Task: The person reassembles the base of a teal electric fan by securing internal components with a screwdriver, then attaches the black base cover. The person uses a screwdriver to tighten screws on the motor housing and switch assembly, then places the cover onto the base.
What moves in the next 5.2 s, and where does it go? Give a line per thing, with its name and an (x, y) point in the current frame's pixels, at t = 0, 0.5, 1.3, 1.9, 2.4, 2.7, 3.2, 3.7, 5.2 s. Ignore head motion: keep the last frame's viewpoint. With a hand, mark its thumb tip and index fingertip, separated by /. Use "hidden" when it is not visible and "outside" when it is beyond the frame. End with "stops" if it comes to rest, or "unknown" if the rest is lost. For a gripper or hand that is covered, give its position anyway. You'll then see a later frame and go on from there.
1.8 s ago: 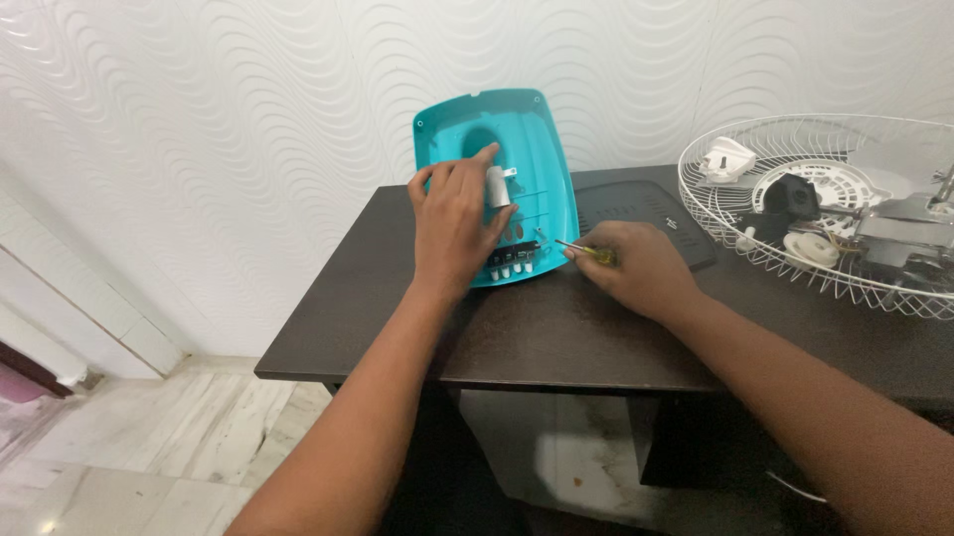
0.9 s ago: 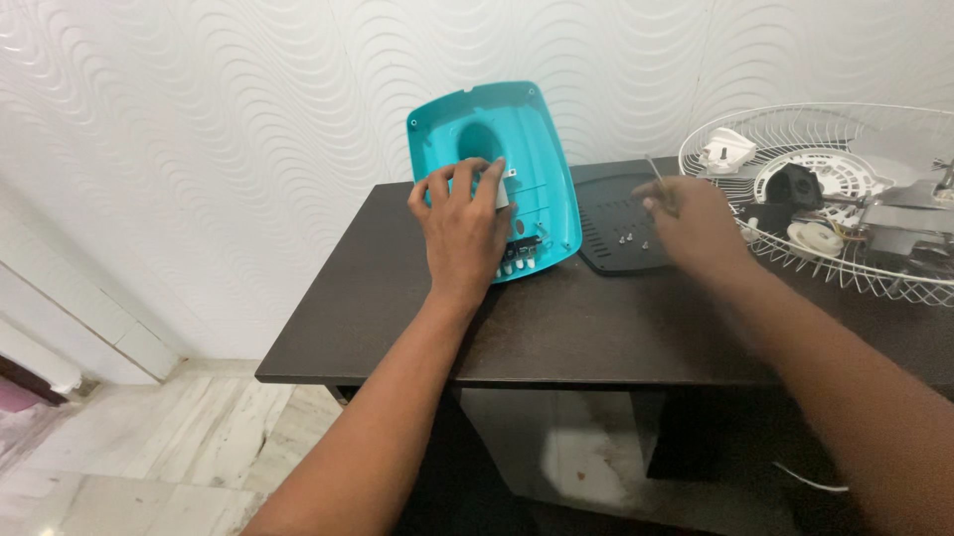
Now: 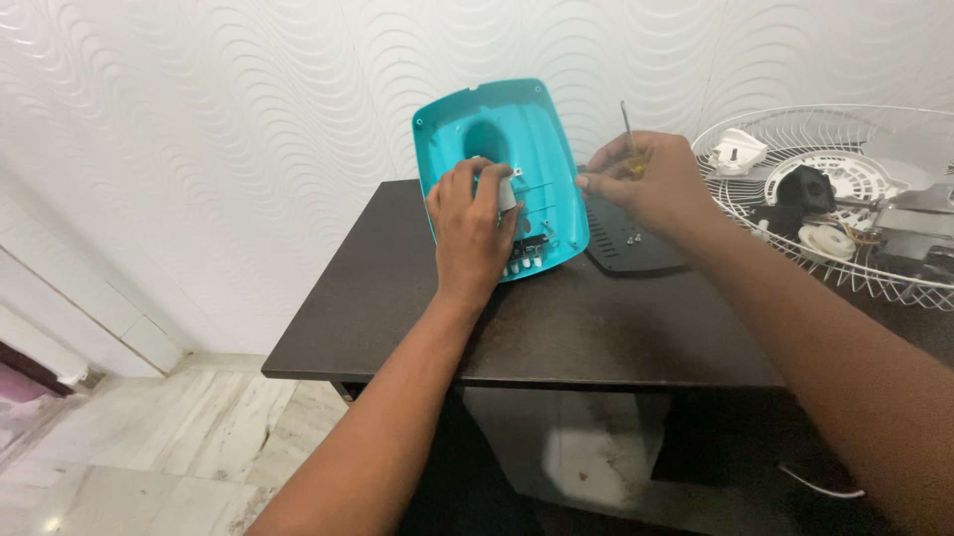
yellow-handled screwdriver: (630, 144) (576, 144) (589, 171) (599, 186) (605, 183) (603, 188) (564, 225) (598, 159) (583, 154)
white cylindrical capacitor: (505, 191) (507, 192) (518, 203) (524, 211) (531, 200) (519, 191) (508, 178) (505, 173) (505, 189)
black switch assembly with white buttons: (528, 250) (527, 250) (532, 249) (534, 248) (533, 247) (532, 247) (519, 251) (518, 251) (509, 258)
small metal screw: (577, 180) (526, 178) (533, 188) hidden hidden hidden hidden hidden hidden
left hand: (518, 209)/(507, 170) (521, 210)/(507, 166) (529, 221)/(522, 178) (531, 229)/(533, 187) (548, 223)/(544, 187) (536, 214)/(534, 176) (519, 203)/(525, 170) (517, 197)/(524, 167) (461, 199)/(465, 166)
right hand: (582, 183)/(592, 173) (536, 184)/(535, 173) (539, 196)/(540, 186) (547, 205)/(548, 194) (552, 193)/(555, 181) (559, 188)/(559, 177) (538, 216)/(547, 217) (537, 175)/(530, 163) (526, 176)/(529, 174)

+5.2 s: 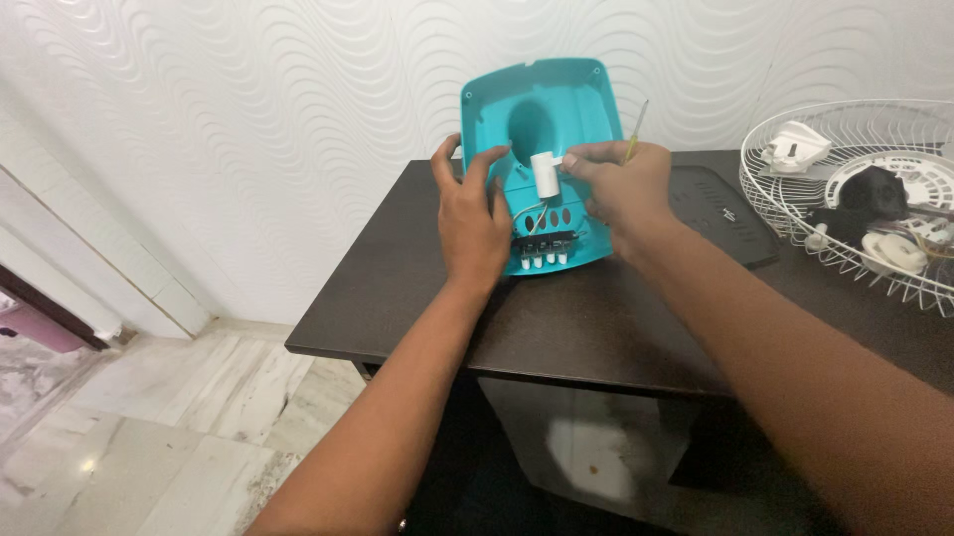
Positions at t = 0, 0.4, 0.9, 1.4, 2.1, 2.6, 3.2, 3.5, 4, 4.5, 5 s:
yellow-handled screwdriver: (632, 141) (631, 137) (622, 139) (603, 142) (605, 137) (593, 129) (596, 125) (606, 125) (606, 138) (601, 141) (593, 147)
black switch assembly with white buttons: (543, 247) (544, 243) (539, 243) (536, 242) (536, 241) (540, 240) (542, 238) (543, 237) (543, 239) (556, 240) (562, 240)
left hand: (497, 182)/(504, 147) (534, 182)/(517, 134) (542, 197)/(542, 148) (531, 199)/(526, 157) (534, 199)/(527, 158) (529, 196)/(524, 154) (530, 196)/(524, 154) (530, 197)/(524, 153) (532, 199)/(522, 157) (540, 192)/(528, 156) (539, 190)/(526, 162)
right hand: (568, 161)/(571, 159) (570, 155)/(570, 154) (563, 155)/(567, 152) (562, 156)/(568, 151) (562, 161)/(567, 150) (560, 157)/(562, 148) (555, 154)/(564, 145) (567, 148)/(583, 128) (595, 161)/(593, 129) (588, 153)/(597, 132) (581, 152)/(590, 142)

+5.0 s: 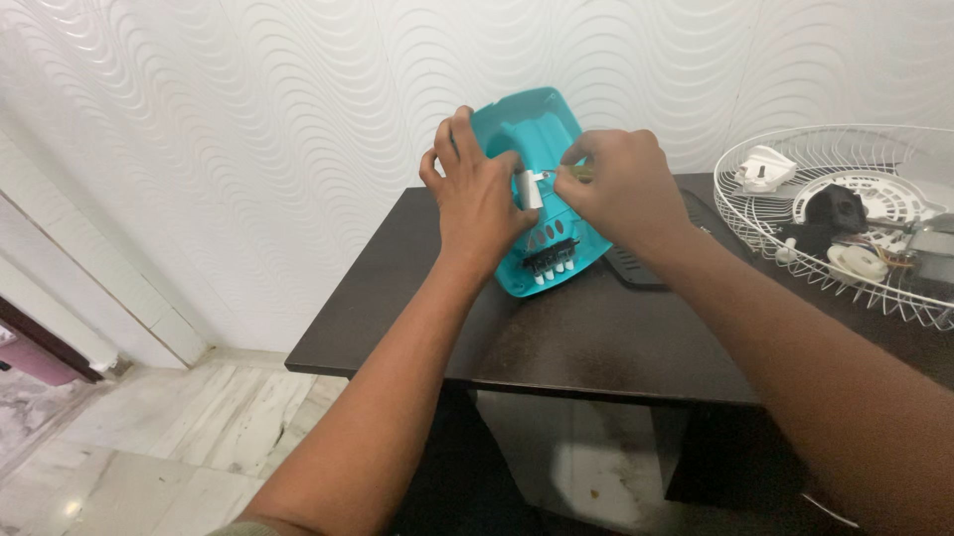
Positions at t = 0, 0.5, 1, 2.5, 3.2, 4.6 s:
right hand: (564, 177)/(572, 168) (565, 173)/(574, 165) (568, 162)/(579, 170) (572, 178)/(580, 164) (573, 178)/(601, 177) (573, 180)/(605, 182)

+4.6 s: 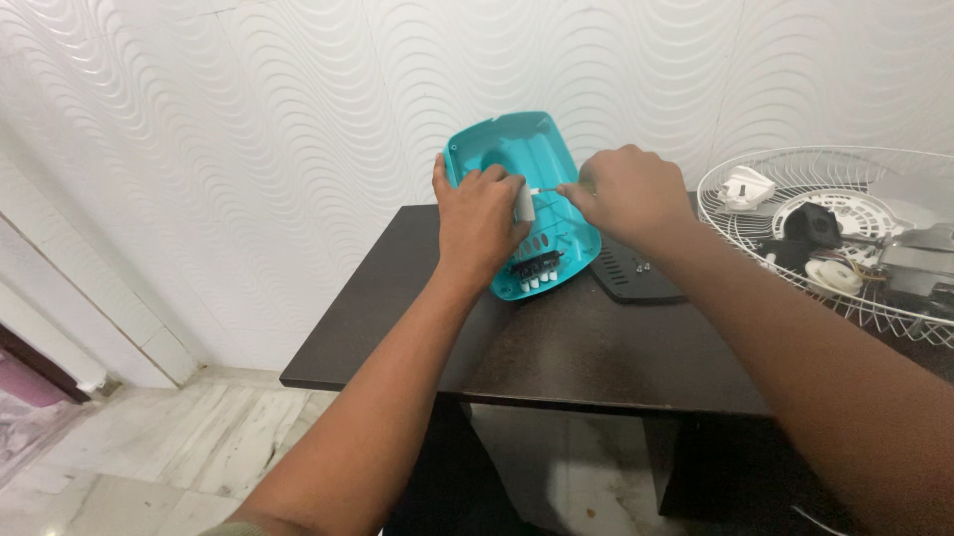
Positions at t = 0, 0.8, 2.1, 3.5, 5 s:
left hand: (518, 221)/(517, 199) (506, 125)/(494, 121) (493, 127)/(498, 128) (492, 127)/(497, 126) (487, 127)/(489, 132)
right hand: (563, 195)/(594, 197) (558, 197)/(575, 183) (554, 201)/(576, 179) (559, 210)/(568, 178) (556, 201)/(558, 192)

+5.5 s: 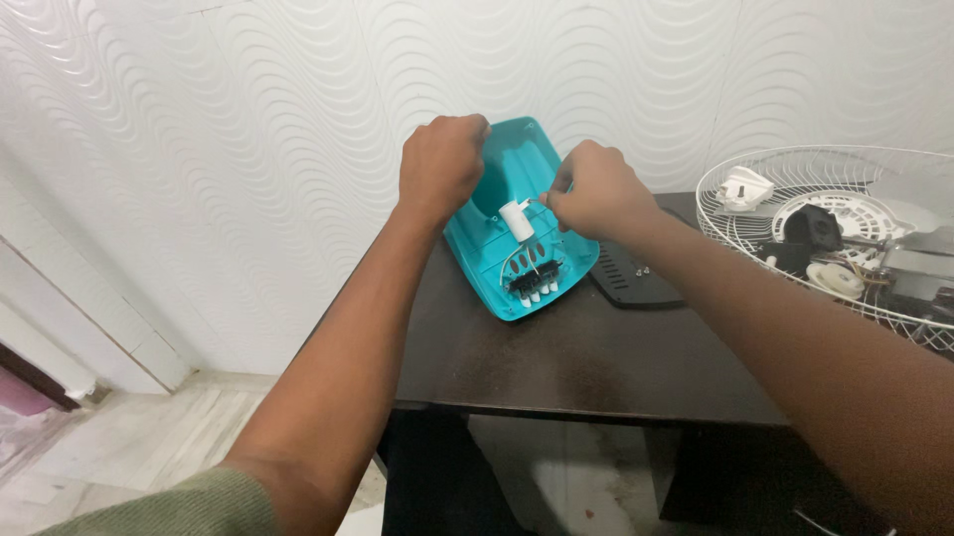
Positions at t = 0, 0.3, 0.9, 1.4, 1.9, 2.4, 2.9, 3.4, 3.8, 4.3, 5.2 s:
white cylindrical capacitor: (516, 220) (518, 221) (516, 222) (515, 222) (525, 218) (514, 211) (510, 207) (511, 208) (512, 209) (496, 205) (499, 212)
small metal screw: (529, 199) (532, 201) (531, 203) (531, 204) (527, 198) (524, 192) (526, 192) (525, 193) (526, 194) (510, 189) (522, 201)
left hand: (474, 137)/(481, 134) (493, 131)/(479, 144) (492, 130)/(483, 145) (493, 132)/(481, 146) (536, 206)/(494, 122) (518, 237)/(491, 197) (502, 230)/(498, 193) (502, 232)/(497, 195) (502, 234)/(497, 197) (495, 168)/(444, 103) (447, 206)/(455, 206)
right hand: (546, 201)/(561, 210) (553, 221)/(558, 194) (550, 209)/(551, 203) (550, 200)/(566, 210) (568, 210)/(566, 193) (553, 207)/(554, 188) (549, 200)/(551, 190) (549, 196)/(556, 191) (551, 188)/(561, 199) (533, 193)/(551, 196) (540, 212)/(552, 209)

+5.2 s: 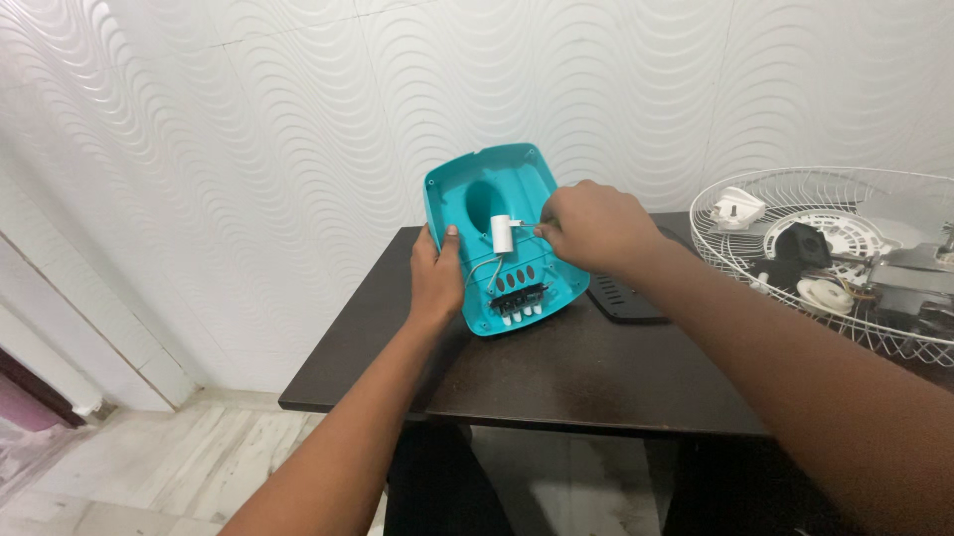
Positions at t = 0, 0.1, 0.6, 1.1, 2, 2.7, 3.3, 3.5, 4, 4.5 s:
teal plastic fan base: (504, 238) (503, 236) (509, 238) (516, 240) (520, 239) (526, 229) (535, 225) (540, 227) stops
yellow-handled screwdriver: (547, 225) (549, 221) (553, 221) (553, 227) (551, 228) (568, 299) (565, 302) (575, 292) stops
white cylindrical capacitor: (501, 234) (500, 234) (505, 235) (512, 236) (516, 232) (522, 227) (530, 222) (536, 224) stops
black switch assembly with white buttons: (517, 301) (520, 300) (521, 302) (523, 305) (525, 305) (536, 296) (543, 295) (550, 282) stops
small metal screw: (522, 223) (521, 222) (524, 223) (531, 227) (536, 227) (542, 220) (551, 216) (557, 220) stops
left hand: (451, 228)/(459, 228) (448, 227)/(456, 228) (454, 226)/(461, 228) (465, 237)/(469, 222) (469, 237)/(475, 224) (483, 234)/(485, 223) (496, 247)/(506, 249) (500, 249)/(508, 253) (507, 259)/(513, 258) (509, 274)/(510, 265)
right hand: (539, 234)/(551, 231) (546, 231)/(556, 228) (548, 237)/(555, 227) (558, 239)/(560, 231) (551, 235)/(570, 232) (555, 313)/(548, 280) (561, 302)/(559, 280) (568, 292)/(570, 272) stops

